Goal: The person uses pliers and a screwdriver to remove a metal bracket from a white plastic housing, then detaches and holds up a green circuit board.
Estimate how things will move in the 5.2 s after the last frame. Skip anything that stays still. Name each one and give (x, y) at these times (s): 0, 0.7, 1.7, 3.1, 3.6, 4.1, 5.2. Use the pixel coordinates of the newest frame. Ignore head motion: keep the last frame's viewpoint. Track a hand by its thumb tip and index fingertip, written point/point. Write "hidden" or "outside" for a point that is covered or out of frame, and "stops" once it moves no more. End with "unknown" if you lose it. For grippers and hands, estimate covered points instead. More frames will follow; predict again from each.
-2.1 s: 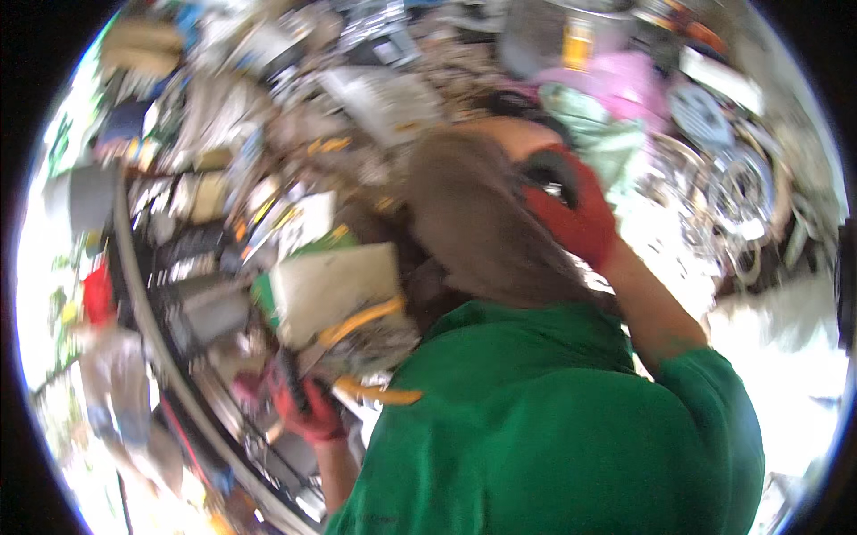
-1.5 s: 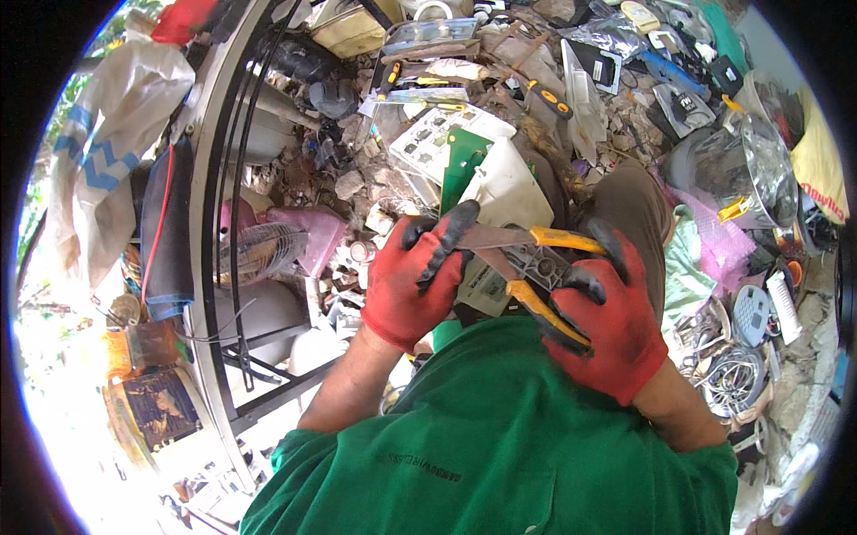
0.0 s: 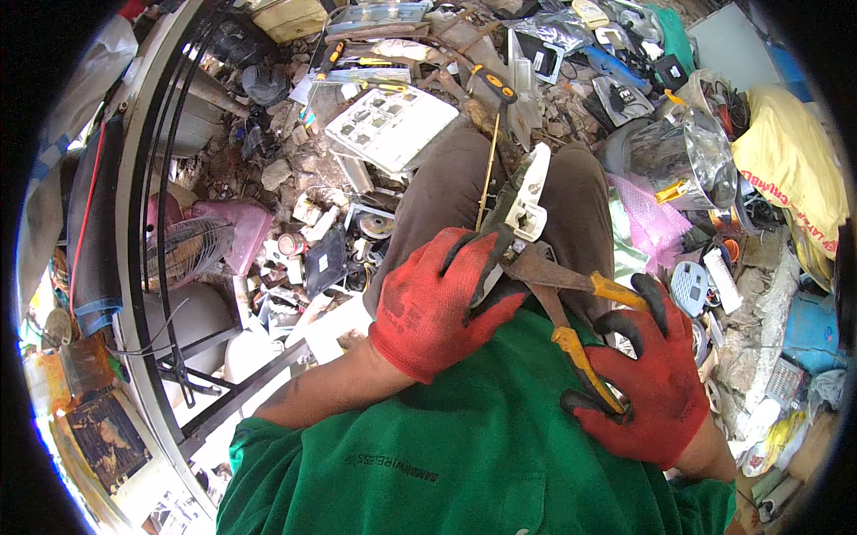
yellow-handled pliers (snips): (557, 290) (557, 261) (553, 308) (582, 185) (468, 155) (461, 157) hidden
white plastic housing with bracket and green circuit board: (516, 214) (502, 206) (511, 220) (455, 216) (415, 220) stops
left hand: (500, 300)/(498, 230) (498, 289)/(484, 230) (500, 300)/(497, 236) (400, 254)/(413, 216) (356, 241)/(358, 217) (358, 226)/(354, 223) (354, 224)/(358, 215)
right hand: (584, 409)/(595, 367) (621, 361)/(624, 325) (571, 419)/(584, 381) (580, 278)/(580, 234) (473, 215)/(479, 174) (469, 216)/(473, 174) unknown

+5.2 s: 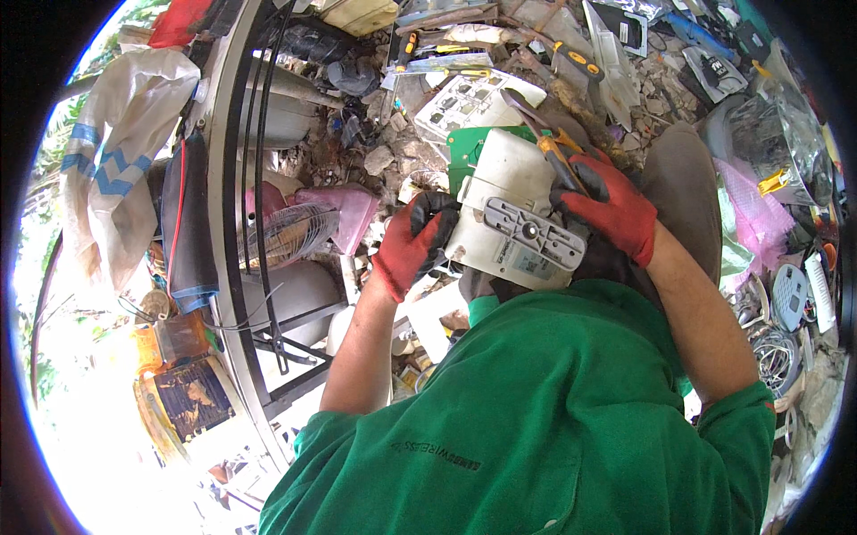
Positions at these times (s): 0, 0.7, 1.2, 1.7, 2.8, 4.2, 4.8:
left hand: (445, 212)/(450, 203) (447, 221)/(449, 203) (446, 210)/(444, 197) (444, 226)/(445, 202) (435, 208)/(435, 187) (438, 214)/(437, 196) (444, 212)/(446, 202)

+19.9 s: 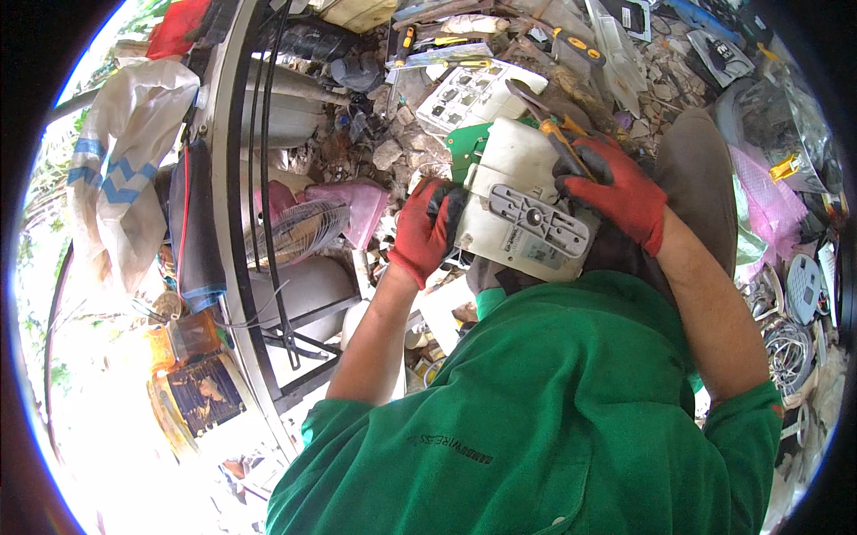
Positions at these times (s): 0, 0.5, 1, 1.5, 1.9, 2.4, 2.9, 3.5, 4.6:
yellow-handled pliers (snips): (550, 126) (551, 126) (550, 127) (552, 126) (572, 137) (571, 123) (560, 131) (569, 132) (673, 149)
white plastic housing with bracket and green circuit board: (516, 198) (515, 197) (516, 197) (516, 198) (521, 201) (538, 194) (524, 202) (531, 201) (595, 208)
left hand: (456, 195)/(452, 186) (449, 205)/(454, 193) (451, 200)/(453, 193) (456, 191)/(460, 194) (418, 196)/(403, 187) (220, 333)/(215, 332) (200, 352)/(194, 349) (494, 229)/(471, 196) (545, 270)/(578, 203)
right hand: (567, 187)/(575, 142) (566, 187)/(575, 142) (566, 188)/(573, 142) (569, 188)/(578, 143) (583, 183)/(585, 142) (598, 167)/(595, 134) (582, 185)/(579, 151) (588, 188)/(592, 149) (684, 239)/(694, 188)

